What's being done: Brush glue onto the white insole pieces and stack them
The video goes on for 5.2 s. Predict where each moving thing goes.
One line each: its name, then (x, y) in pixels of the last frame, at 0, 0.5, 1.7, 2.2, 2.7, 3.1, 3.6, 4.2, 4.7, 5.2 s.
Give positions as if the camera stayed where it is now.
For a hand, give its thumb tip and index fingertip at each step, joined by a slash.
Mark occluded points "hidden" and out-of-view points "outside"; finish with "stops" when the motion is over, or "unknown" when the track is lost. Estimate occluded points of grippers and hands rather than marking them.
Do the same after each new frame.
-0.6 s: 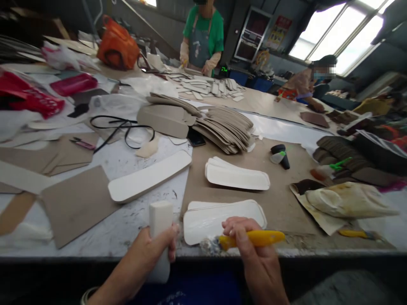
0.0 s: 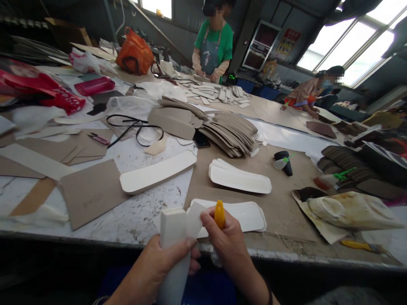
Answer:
yellow-handled glue brush: (219, 220) (255, 239) (211, 217) (262, 220) (257, 219) (271, 223) (283, 240) (286, 198) (285, 199) (235, 220)
bundle of thin white strips: (174, 254) (165, 248) (177, 229) (172, 229) (174, 224) (172, 224) (167, 224) (189, 190) (173, 226) (174, 229)
white insole piece: (231, 217) (231, 217) (231, 217) (231, 217) (231, 217) (231, 217) (226, 220) (236, 178) stops
thin white lining strip: (193, 225) (239, 251) (220, 231) (216, 223) (213, 223) (216, 225) (222, 223) (234, 179) (239, 180) (239, 180)
left hand: (199, 234)/(198, 239) (190, 230)/(184, 236) (197, 221)/(186, 236) (191, 224)/(178, 241) (191, 226)/(181, 240) (190, 224)/(178, 240) (187, 217)/(173, 237) (209, 173)/(194, 184) (193, 216)/(180, 237) (194, 224)/(185, 237)
right hand: (198, 218)/(202, 228) (236, 220)/(238, 227) (209, 224)/(213, 223) (255, 218)/(258, 221) (250, 218)/(253, 218) (264, 218)/(264, 223) (260, 217)/(271, 230) (267, 177)/(277, 189) (288, 185)/(266, 195) (224, 213)/(226, 216)

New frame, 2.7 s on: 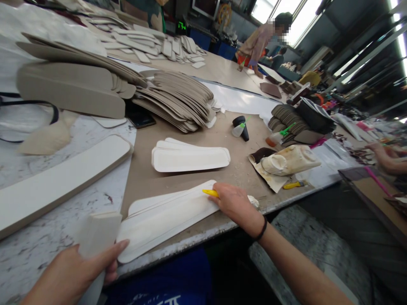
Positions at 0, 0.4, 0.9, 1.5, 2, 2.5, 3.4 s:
yellow-handled glue brush: (218, 195) (230, 195) (239, 217) (241, 169) (235, 181) (183, 218) (179, 258)
bundle of thin white strips: (95, 254) (94, 255) (57, 279) (81, 213) (79, 269) (83, 273) (90, 264)
white insole piece: (167, 222) (167, 222) (169, 225) (185, 163) (191, 161) stops
thin white lining strip: (167, 220) (171, 221) (170, 224) (185, 162) (191, 161) stops
left hand: (131, 241)/(113, 269) (130, 238)/(111, 269) (104, 246)/(81, 288) (124, 170)/(103, 194) (122, 234)/(102, 275) (122, 247)/(109, 271) (122, 246)/(104, 291)
right hand: (210, 197)/(214, 195) (223, 193)/(224, 197) (214, 201)/(228, 207) (220, 150)/(232, 161) (235, 164)/(216, 177) (166, 216)/(174, 214) (163, 261)/(156, 254)

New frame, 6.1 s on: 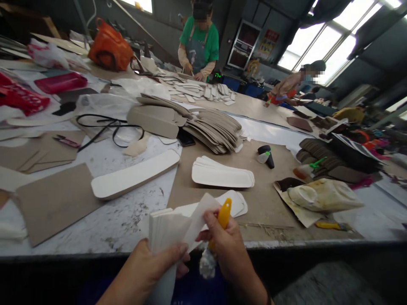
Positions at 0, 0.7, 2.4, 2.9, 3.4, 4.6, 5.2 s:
yellow-handled glue brush: (217, 233) (281, 235) (239, 207) (236, 211) (249, 214) (266, 176) (231, 203)
bundle of thin white strips: hidden (154, 260) hidden (148, 230) hidden (150, 197) (161, 225)
thin white lining strip: (197, 222) (263, 260) (197, 223) (195, 226) (193, 229) (219, 176) (219, 176)
right hand: (203, 211)/(204, 219) (255, 228)/(258, 233) (236, 209)/(236, 213) (233, 212)/(235, 214) (244, 210)/(244, 218) (256, 174)/(263, 183) (230, 189)/(222, 198)

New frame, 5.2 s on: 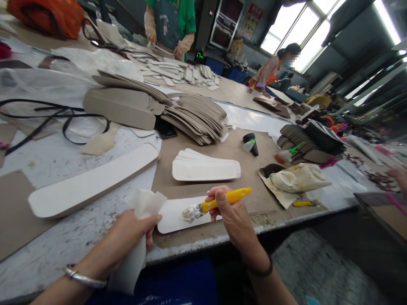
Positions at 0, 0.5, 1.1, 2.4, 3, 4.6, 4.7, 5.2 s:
yellow-handled glue brush: (218, 202) (250, 174) (202, 165) (235, 164) (244, 161) hidden (323, 192) (211, 213)
bundle of thin white strips: (138, 237) (147, 213) (156, 190) (159, 185) (158, 193) (150, 225) (148, 236) (137, 249)
right hand: (216, 188)/(208, 196) (244, 173)/(242, 179) (207, 165)/(205, 166) (228, 166)/(237, 166) (240, 161)/(242, 165) unknown

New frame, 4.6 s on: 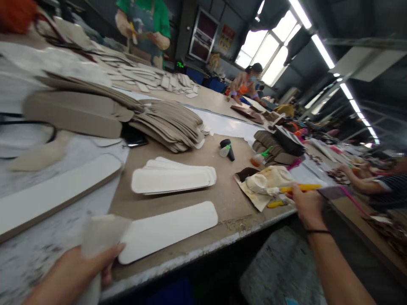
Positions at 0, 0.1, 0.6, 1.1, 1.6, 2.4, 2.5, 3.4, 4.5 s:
yellow-handled glue brush: hidden (285, 194) (174, 230) (186, 228) (224, 215) (169, 255) (163, 253) (183, 231) (162, 254)
bundle of thin white strips: (99, 256) (92, 272) (69, 296) (68, 295) (81, 276) (81, 282) (78, 286) outside outside
left hand: (126, 244)/(104, 281) (125, 245)/(105, 281) (116, 255)/(95, 287) (115, 255)/(91, 291) (119, 253)/(94, 294) (118, 254)/(94, 296) (118, 254)/(93, 295) (88, 269)/(85, 286) (115, 287)/(121, 276)

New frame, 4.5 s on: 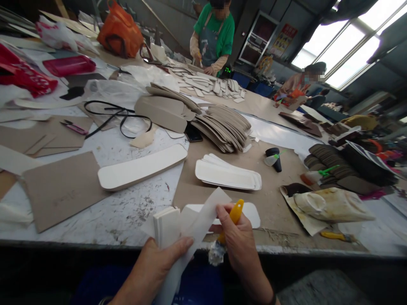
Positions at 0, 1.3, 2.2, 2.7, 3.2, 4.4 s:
yellow-handled glue brush: (228, 230) (201, 209) (253, 212) (252, 212) (265, 209) (273, 218)
bundle of thin white strips: (167, 252) (173, 234) (170, 221) (169, 220) (167, 219) (168, 209)
white insole piece: (223, 217) (223, 217) (223, 217) (223, 217) (223, 217) (221, 198)
thin white lining strip: (198, 227) (217, 230) (211, 220) (207, 221) (210, 221) (221, 198)
left hand: (197, 238)/(190, 235) (195, 215)/(182, 228) (185, 216)/(177, 238) unknown
right hand: (215, 204)/(215, 212) (197, 213)/(198, 215) (246, 212)/(246, 212) (245, 213)/(247, 214) (258, 210)/(259, 213) (262, 197)/(266, 206)

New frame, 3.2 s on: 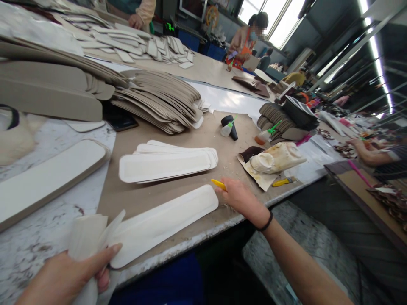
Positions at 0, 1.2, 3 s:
yellow-handled glue brush: (223, 186) (224, 200) (92, 138)
bundle of thin white strips: (86, 258) (2, 291) outside
white insole piece: (164, 225) (154, 204) (165, 161)
thin white lining strip: (164, 224) (156, 202) (165, 161)
left hand: (123, 241)/(97, 285) (73, 232)/(48, 260) outside
right hand: (216, 188)/(218, 191) (208, 181)/(218, 186) (81, 159)/(105, 149)

